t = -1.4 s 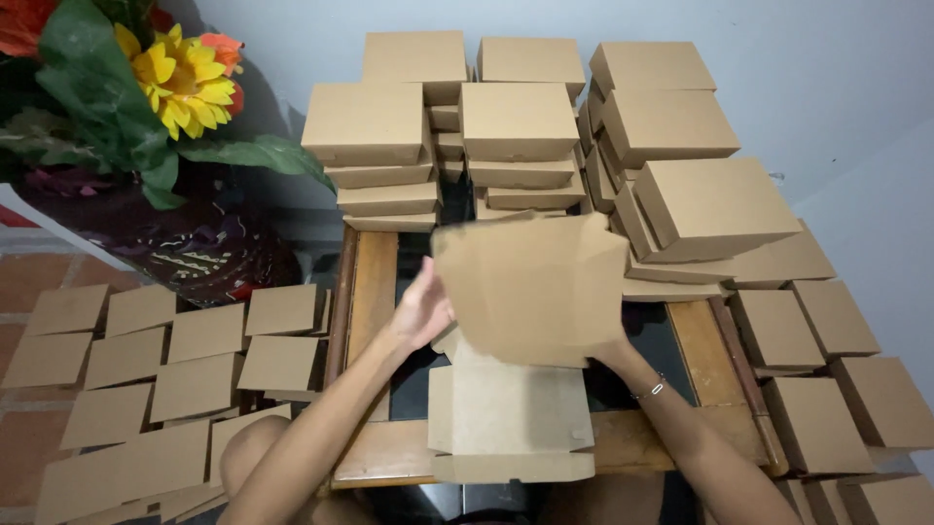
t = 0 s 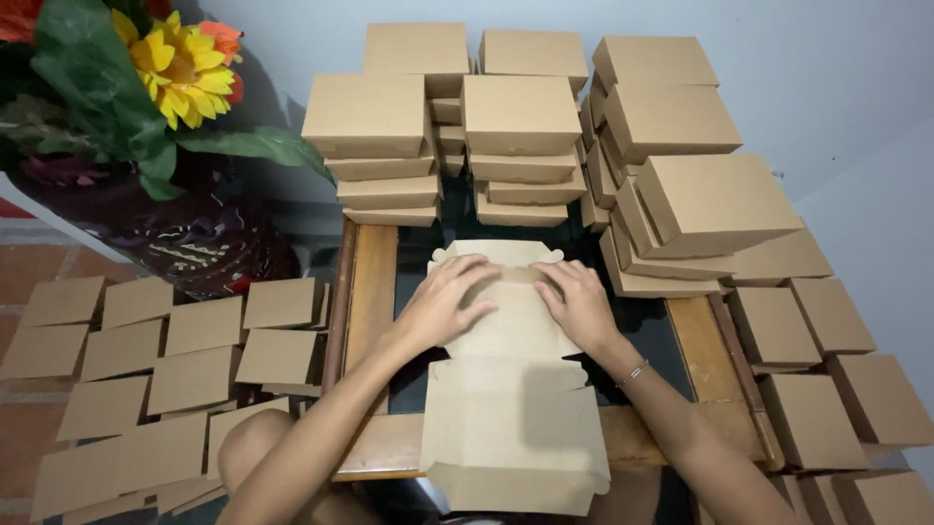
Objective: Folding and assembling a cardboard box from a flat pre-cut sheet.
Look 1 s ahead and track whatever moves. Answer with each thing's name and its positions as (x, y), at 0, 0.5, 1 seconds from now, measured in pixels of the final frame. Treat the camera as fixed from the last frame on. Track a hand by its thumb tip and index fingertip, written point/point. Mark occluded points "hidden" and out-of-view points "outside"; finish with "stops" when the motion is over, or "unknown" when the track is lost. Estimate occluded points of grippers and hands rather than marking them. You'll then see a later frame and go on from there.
left hand: (492, 310)/(500, 274) (461, 285)/(476, 285) (474, 301)/(489, 286)
right hand: (536, 284)/(532, 271) (547, 288)/(521, 283) (550, 310)/(512, 290)

